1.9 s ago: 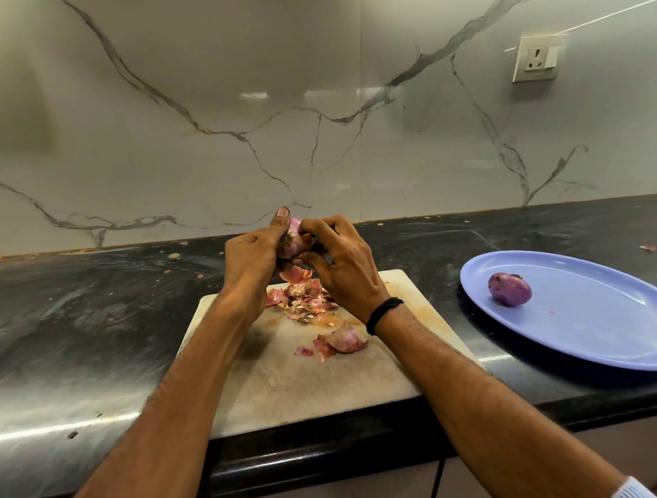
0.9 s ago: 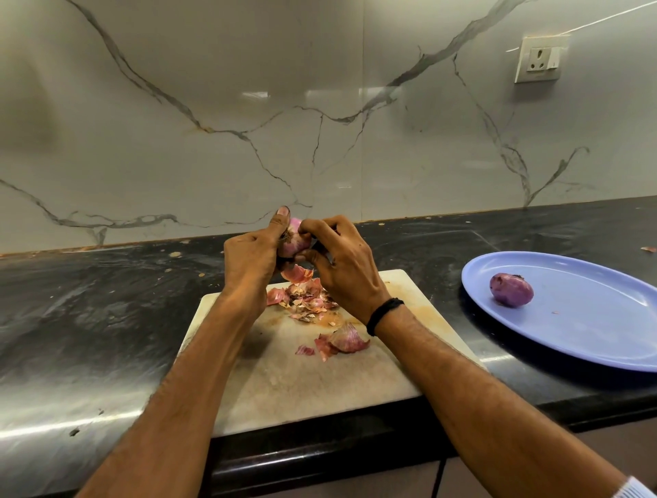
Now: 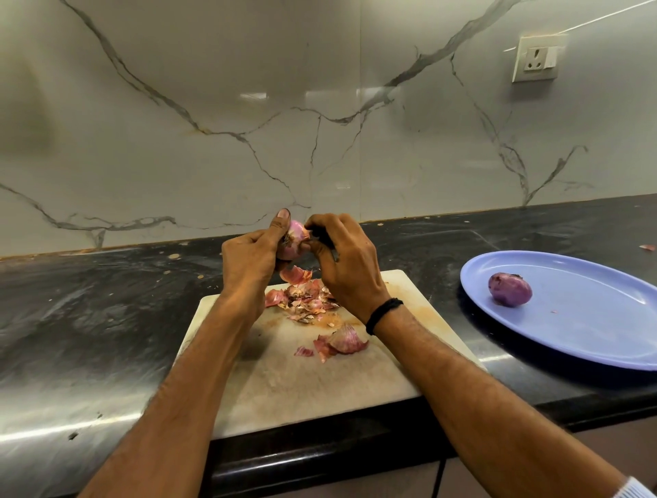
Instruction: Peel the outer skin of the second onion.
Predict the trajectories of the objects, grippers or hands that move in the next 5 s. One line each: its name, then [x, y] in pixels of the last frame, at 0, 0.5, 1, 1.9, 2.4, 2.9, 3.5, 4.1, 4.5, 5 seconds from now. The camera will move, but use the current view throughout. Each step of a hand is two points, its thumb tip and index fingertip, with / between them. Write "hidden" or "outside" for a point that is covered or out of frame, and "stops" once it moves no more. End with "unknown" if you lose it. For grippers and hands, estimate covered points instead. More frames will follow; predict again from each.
small black-handled knife: [319, 234] [325, 234] [319, 237] [321, 234] [320, 239] [318, 242] [315, 248] [315, 245] [317, 239] [313, 237]
left hand: [286, 211]/[291, 230] [274, 210]/[281, 230] [278, 212]/[289, 226] [275, 208]/[288, 237] [275, 204]/[298, 243] [279, 209]/[297, 249] [278, 212]/[295, 246] [281, 210]/[294, 248] stops
right hand: [314, 239]/[314, 225] [329, 241]/[322, 231] [306, 240]/[313, 230] [300, 259]/[309, 216] [290, 256]/[310, 228] [293, 256]/[308, 232] [296, 254]/[310, 246] [296, 254]/[303, 232] [293, 251]/[307, 230] [314, 235]/[307, 234]

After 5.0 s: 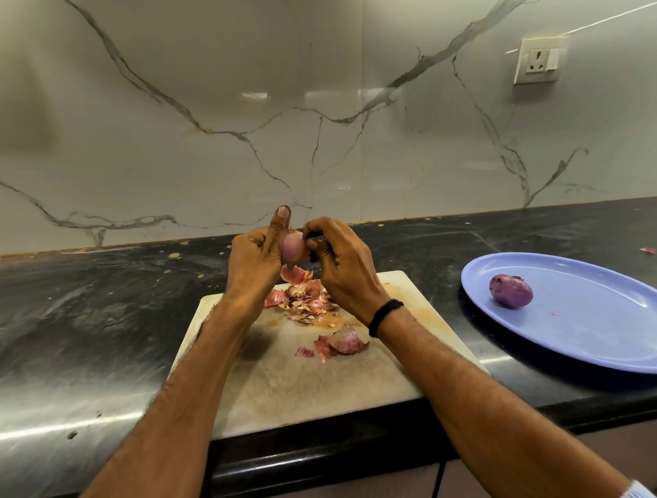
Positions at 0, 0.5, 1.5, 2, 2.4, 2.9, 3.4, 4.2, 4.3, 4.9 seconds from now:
left hand: [286, 207]/[292, 251] [278, 206]/[291, 250] [272, 206]/[294, 224] [269, 206]/[291, 226] [266, 203]/[290, 223] [273, 207]/[296, 230] [265, 206]/[290, 227] [272, 203]/[304, 232] [270, 204]/[301, 232] [267, 205]/[296, 232]
right hand: [316, 236]/[309, 234] [319, 239]/[310, 235] [294, 261]/[308, 231] [302, 255]/[309, 242] [306, 244]/[315, 226] [322, 239]/[314, 232] [296, 264]/[309, 224] [304, 249]/[314, 241] [303, 250]/[314, 238] [307, 245]/[317, 234]

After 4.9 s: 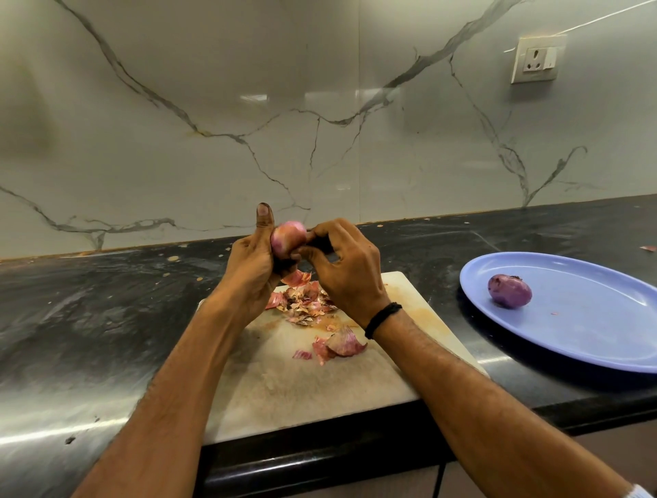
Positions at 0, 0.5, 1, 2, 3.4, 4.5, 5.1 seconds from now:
left hand: [264, 208]/[293, 234] [271, 209]/[294, 236] [284, 212]/[304, 237] [285, 213]/[298, 228] [281, 215]/[293, 223] [293, 224]/[294, 221] [289, 221]/[294, 225]

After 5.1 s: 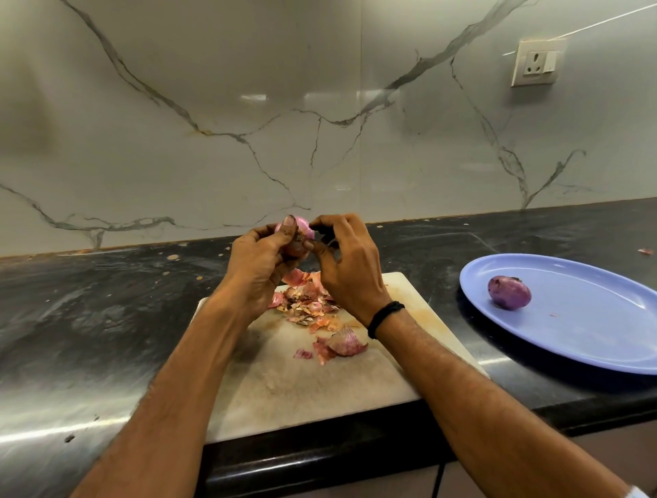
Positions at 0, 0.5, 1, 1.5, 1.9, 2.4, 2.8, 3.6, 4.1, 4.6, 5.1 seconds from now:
left hand: [291, 220]/[295, 225] [296, 225]/[289, 227] [306, 229]/[294, 229] [285, 219]/[293, 231] [288, 217]/[290, 226] [297, 217]/[294, 225] [288, 213]/[294, 224] [299, 227]/[296, 217] [300, 229]/[296, 218] [278, 230]/[283, 225] [278, 233]/[293, 221]
right hand: [316, 240]/[318, 223] [313, 247]/[314, 233] [324, 241]/[319, 235] [339, 236]/[332, 224] [320, 237]/[320, 228] [326, 245]/[321, 240] [308, 247]/[319, 223] [318, 243]/[320, 235] [318, 235]/[321, 225] [327, 245]/[321, 238] [311, 246]/[317, 226]

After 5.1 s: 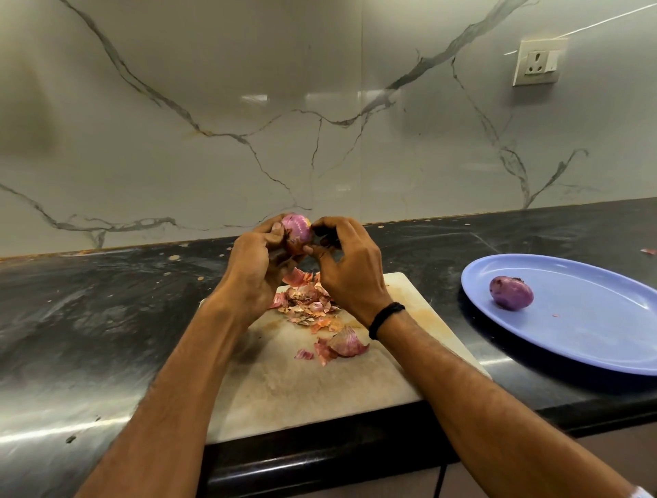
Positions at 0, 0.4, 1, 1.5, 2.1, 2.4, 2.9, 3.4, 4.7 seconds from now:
small red onion: [296, 231] [298, 234] [297, 236] [296, 227] [300, 232] [299, 229] [299, 230] [297, 231] [299, 246]
small black-handled knife: [324, 234] [323, 233] [322, 238] [329, 232] [324, 230] [326, 228] [326, 231] [327, 234] [325, 249]
left hand: [279, 233]/[294, 221] [278, 235]/[296, 219] [282, 233]/[302, 222] [276, 237]/[297, 216] [281, 238]/[291, 213] [280, 233]/[292, 210] [281, 231]/[295, 208] [287, 229]/[299, 215] [298, 249]/[302, 230]
right hand: [312, 247]/[318, 226] [305, 249]/[316, 223] [315, 245]/[317, 231] [310, 240]/[323, 225] [320, 250]/[320, 221] [304, 246]/[321, 220] [306, 248]/[321, 221] [317, 236]/[319, 224] [312, 254]/[312, 248]

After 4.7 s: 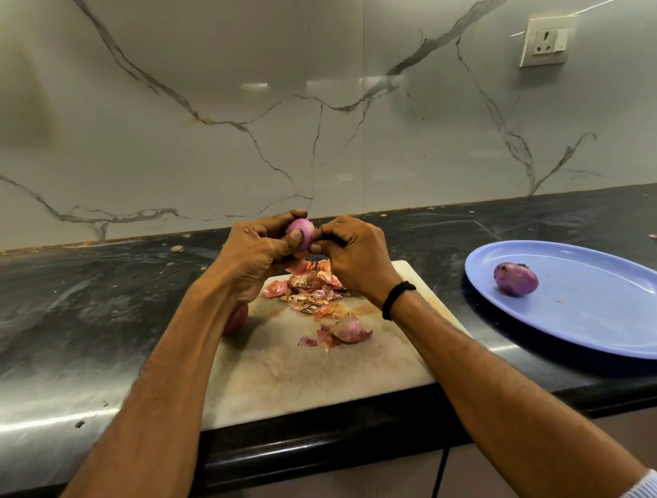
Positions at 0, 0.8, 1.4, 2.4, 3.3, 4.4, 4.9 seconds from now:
small red onion: [301, 234] [301, 221] [309, 225] [303, 230] [302, 228] [297, 228] [302, 235]
small black-handled knife: [327, 236] [331, 222] [331, 225] [322, 230] [334, 231] [319, 227] [324, 232]
left hand: [300, 237]/[304, 218] [294, 217]/[299, 210] [308, 223]/[306, 210] [297, 216]/[299, 220] [291, 215]/[294, 219] [293, 211]/[298, 225] [298, 216]/[297, 229]
right hand: [315, 242]/[315, 236] [327, 224]/[324, 213] [333, 225]/[328, 221] [314, 241]/[316, 242] [328, 235]/[325, 231] [314, 234]/[314, 221] [316, 232]/[315, 228]

